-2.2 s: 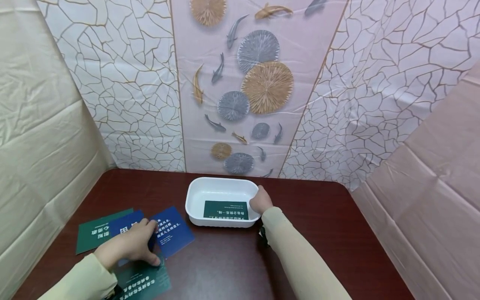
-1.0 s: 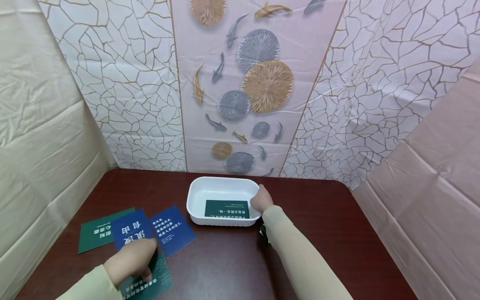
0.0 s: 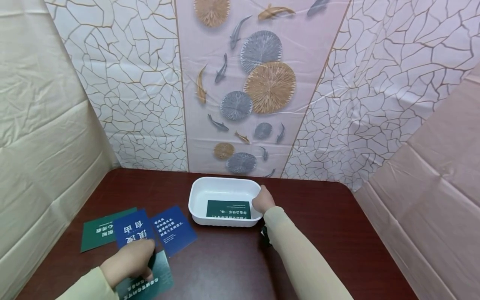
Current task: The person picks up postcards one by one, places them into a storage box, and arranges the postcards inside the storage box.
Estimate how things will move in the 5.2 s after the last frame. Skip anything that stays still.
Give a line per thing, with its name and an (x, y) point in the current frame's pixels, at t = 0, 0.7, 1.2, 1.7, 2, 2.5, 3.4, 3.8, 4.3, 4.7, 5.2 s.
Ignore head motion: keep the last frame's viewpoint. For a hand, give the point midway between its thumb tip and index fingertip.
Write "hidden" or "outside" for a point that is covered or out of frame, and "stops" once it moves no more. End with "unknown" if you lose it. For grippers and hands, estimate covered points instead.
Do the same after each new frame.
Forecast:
green postcard with two lines of white text: (144, 278) (148, 273) (158, 248) (176, 216) (192, 184) (217, 181) (223, 201) (224, 205) (228, 204) (231, 208) (232, 210)
left hand: (160, 266) (165, 252) (176, 225) (184, 195) (190, 171) (217, 168) (231, 187) (229, 194) (233, 196) (237, 201) (240, 204)

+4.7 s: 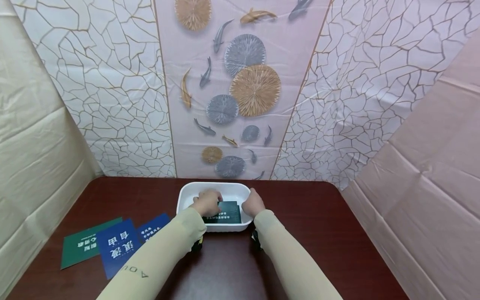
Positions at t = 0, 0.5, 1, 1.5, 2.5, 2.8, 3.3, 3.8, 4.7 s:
blue postcard with small white text: (154, 227) (154, 227) (154, 227) (154, 227) (154, 227) (154, 227) (154, 227) (152, 242) (156, 244)
left hand: (227, 205) (229, 208) (229, 209) (228, 209) (194, 191) (178, 197) (165, 212) (164, 221) (163, 223)

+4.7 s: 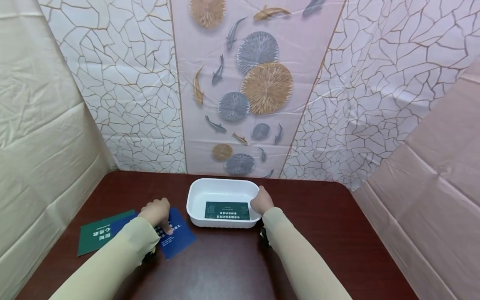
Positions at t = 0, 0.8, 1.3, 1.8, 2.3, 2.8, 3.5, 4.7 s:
blue postcard with small white text: (173, 233) (173, 232) (174, 231) (173, 233) (162, 235) (175, 215) (197, 193) (225, 195)
left hand: (174, 218) (175, 219) (175, 216) (175, 216) (166, 214) (174, 198) (189, 181) (220, 185)

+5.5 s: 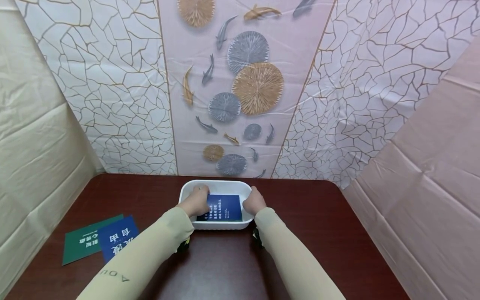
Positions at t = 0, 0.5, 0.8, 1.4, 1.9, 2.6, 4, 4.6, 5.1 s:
blue postcard with four large characters: (120, 239) (120, 239) (120, 239) (120, 239) (120, 239) (120, 239) (120, 239) (120, 239) (114, 249)
left hand: (215, 201) (215, 203) (217, 201) (219, 207) (219, 209) (216, 211) (166, 200) (135, 217) (132, 223)

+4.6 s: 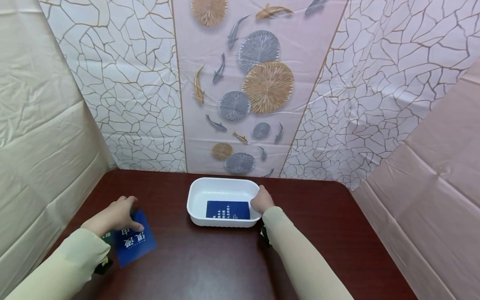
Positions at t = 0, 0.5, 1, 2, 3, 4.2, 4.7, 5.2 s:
blue postcard with four large characters: (133, 238) (134, 238) (134, 238) (134, 238) (134, 236) (150, 231) (168, 212) (183, 198)
left hand: (146, 212) (143, 218) (144, 220) (143, 219) (144, 219) (154, 207) (163, 194) (173, 185)

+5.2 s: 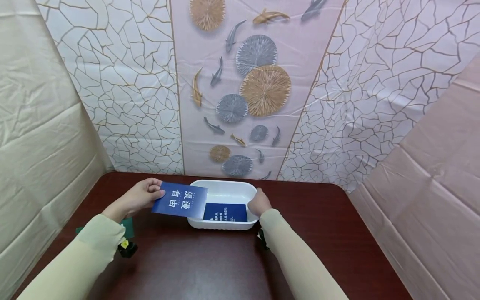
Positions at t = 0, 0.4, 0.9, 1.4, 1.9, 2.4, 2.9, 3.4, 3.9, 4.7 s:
blue postcard with four large characters: (180, 200) (194, 193) (208, 195) (220, 197) (225, 205) (223, 208) (226, 209) (226, 212) stops
left hand: (170, 187) (183, 182) (200, 181) (213, 185) (217, 195) (217, 200) (220, 204) (220, 208) stops

